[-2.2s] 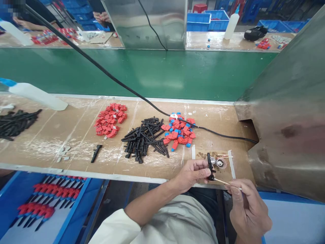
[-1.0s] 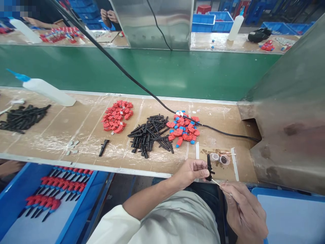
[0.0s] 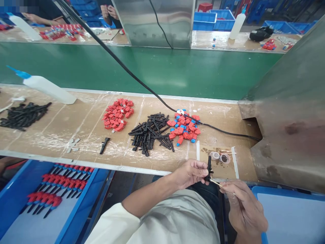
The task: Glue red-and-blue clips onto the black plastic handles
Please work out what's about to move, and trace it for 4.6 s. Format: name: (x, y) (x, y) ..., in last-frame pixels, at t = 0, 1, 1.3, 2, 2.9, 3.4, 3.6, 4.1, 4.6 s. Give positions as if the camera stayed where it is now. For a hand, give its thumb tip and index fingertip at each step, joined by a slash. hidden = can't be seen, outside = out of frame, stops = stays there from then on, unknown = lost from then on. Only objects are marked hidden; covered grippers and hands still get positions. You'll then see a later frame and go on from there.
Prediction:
black plastic handle: (209, 169) (208, 171) (208, 170) (207, 164) (209, 161) (212, 161) (212, 162) (212, 164) (209, 164)
wooden glue swab: (219, 185) (244, 192) (243, 166) (233, 160) (235, 163) (236, 178) (231, 177) (226, 176) (224, 180)
left hand: (211, 174)/(207, 175) (208, 175)/(208, 177) (208, 174)/(209, 177) (209, 168)/(208, 170) (212, 164)/(211, 166) (216, 165)/(214, 166) (216, 168)/(215, 168) (216, 170)/(211, 172) (213, 168)/(211, 171)
right hand: (227, 190)/(222, 188) (250, 193)/(247, 193) (246, 168)/(243, 166) (239, 162)/(236, 161) (240, 165)/(237, 162) (245, 181)/(242, 179) (236, 180)/(234, 178) (231, 178)/(228, 178) (229, 182)/(226, 182)

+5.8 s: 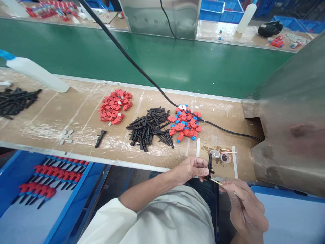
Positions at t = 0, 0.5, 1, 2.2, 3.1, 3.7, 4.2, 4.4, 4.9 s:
black plastic handle: (210, 167) (208, 167) (205, 167) (167, 153) (179, 152) (182, 152) (185, 153) stops
wooden glue swab: (220, 184) (223, 187) (240, 164) (234, 160) stops
red-and-blue clip: hidden hidden hidden (183, 133) (209, 163) (196, 163) (194, 163) (192, 164) (189, 163)
left hand: (214, 173)/(208, 175) (210, 173)/(209, 174) (206, 173)/(208, 173) (164, 155)/(171, 157) (179, 153)/(182, 153) (184, 153)/(183, 159) (188, 156)/(183, 160) stops
right hand: (229, 189)/(222, 187) (231, 190)/(226, 188) (246, 167)/(242, 164) (180, 132)/(185, 139) (207, 176)/(206, 161) (198, 163)/(193, 156) (196, 164)/(191, 156) (195, 164)/(188, 157) (192, 166)/(184, 157)

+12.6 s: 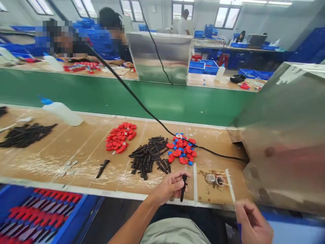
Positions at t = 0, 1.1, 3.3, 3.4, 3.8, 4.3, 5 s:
wooden glue swab: (226, 184) (229, 188) (231, 199) (229, 194) (231, 190) (235, 187) (237, 199)
black plastic handle: (183, 188) (201, 195) hidden (195, 199) (197, 196) (202, 196) (215, 204)
left hand: (186, 182)/(191, 177) (205, 194)/(203, 191) unknown
right hand: (237, 201)/(238, 203) (236, 190)/(231, 188) (233, 197)/(228, 197) (234, 198)/(229, 196) (235, 193)/(231, 193) (243, 188)/(240, 191) (245, 201)/(243, 202)

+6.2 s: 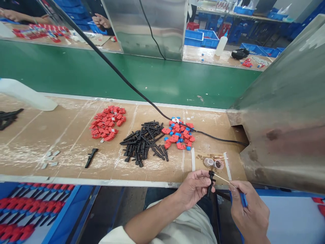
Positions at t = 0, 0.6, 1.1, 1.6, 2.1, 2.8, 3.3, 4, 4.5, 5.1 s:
wooden glue swab: (225, 180) (216, 181) (220, 180) (215, 185) (210, 186) (211, 188) (220, 185) (224, 165) stops
black plastic handle: (210, 183) (207, 181) (207, 184) (204, 188) (203, 186) (201, 193) (198, 190) (198, 189) (166, 175) (166, 172)
left hand: (212, 182)/(211, 177) (211, 179)/(206, 174) (210, 187)/(205, 180) (208, 189)/(205, 182) (207, 187)/(202, 181) (208, 193)/(203, 186) (201, 190)/(201, 184) (199, 189)/(200, 182) (164, 173)/(167, 169) (164, 170)/(168, 164)
right hand: (233, 185)/(228, 185) (223, 191)/(217, 189) (225, 182)/(222, 184) (223, 190)/(219, 191) (215, 189)/(209, 191) (221, 191)/(211, 189) (229, 188)/(226, 187) (228, 167)/(225, 160) (184, 152)/(182, 151) (186, 154)/(183, 152)

